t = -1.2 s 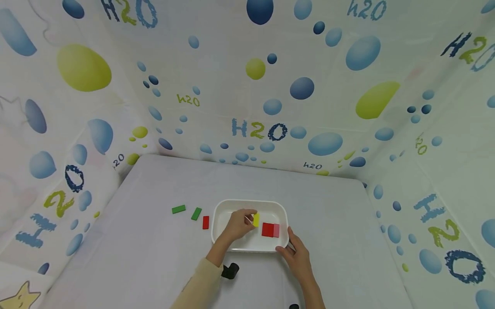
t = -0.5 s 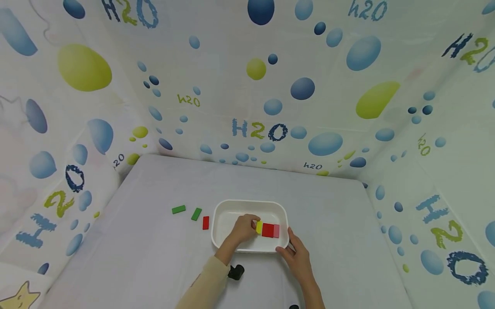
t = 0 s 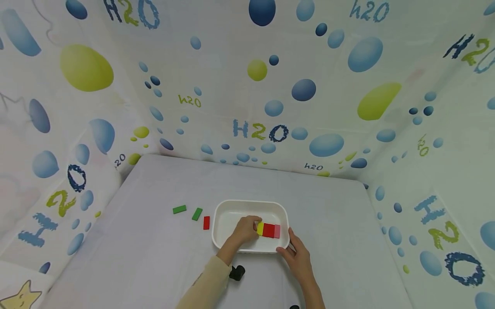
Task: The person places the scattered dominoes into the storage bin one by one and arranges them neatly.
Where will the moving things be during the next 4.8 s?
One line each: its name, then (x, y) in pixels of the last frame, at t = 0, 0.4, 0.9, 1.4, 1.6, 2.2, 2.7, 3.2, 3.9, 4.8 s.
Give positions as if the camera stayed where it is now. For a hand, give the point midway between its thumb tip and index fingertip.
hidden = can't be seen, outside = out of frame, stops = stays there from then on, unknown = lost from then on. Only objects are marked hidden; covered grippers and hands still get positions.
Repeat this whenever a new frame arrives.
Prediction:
red domino: (207, 222) (207, 222) (207, 222) (207, 222) (207, 222) (207, 222) (205, 224) (207, 224) (204, 223) (198, 210)
left hand: (253, 228) (254, 225) (234, 206) (199, 203) (192, 208) (196, 223) (197, 223) (200, 224) (197, 223) (191, 211)

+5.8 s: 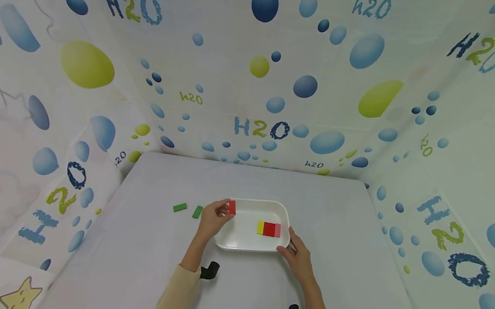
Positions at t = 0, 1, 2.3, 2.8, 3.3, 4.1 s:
red domino: (232, 208) (251, 222) (256, 228) stops
left hand: (226, 207) (245, 221) (250, 228) (250, 227) (249, 222) (192, 201)

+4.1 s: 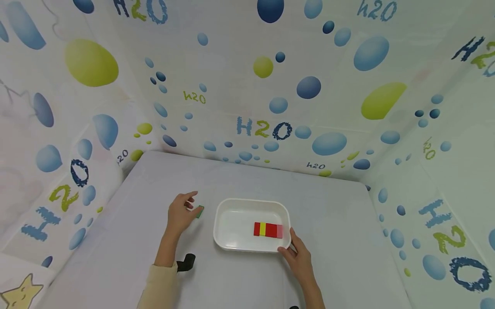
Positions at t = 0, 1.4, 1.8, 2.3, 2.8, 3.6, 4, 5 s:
green domino: (199, 215) (199, 212) (202, 214) (203, 216) (202, 215) (203, 208) (213, 202) (250, 220)
left hand: (194, 200) (195, 213) (196, 214) (197, 216) (197, 215) (197, 208) (207, 203) (244, 221)

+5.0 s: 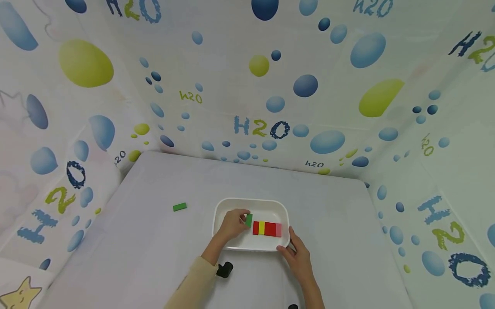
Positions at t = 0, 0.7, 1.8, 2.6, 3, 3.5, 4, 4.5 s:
left hand: (243, 221) (245, 227) (219, 199) (177, 191) (175, 198) (179, 205) (179, 208) (180, 209)

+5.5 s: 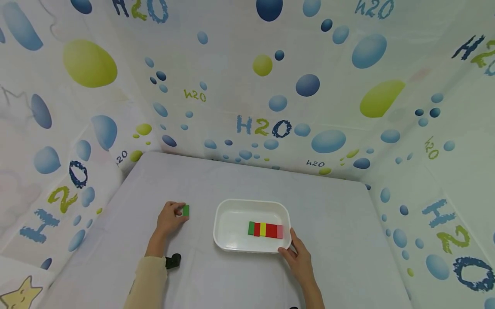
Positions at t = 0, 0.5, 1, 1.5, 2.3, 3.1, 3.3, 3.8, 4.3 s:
green domino: (186, 211) (186, 210) (186, 209) (197, 198) (237, 208) (245, 224) stops
left hand: (180, 211) (179, 210) (180, 209) (192, 198) (230, 209) (237, 223) stops

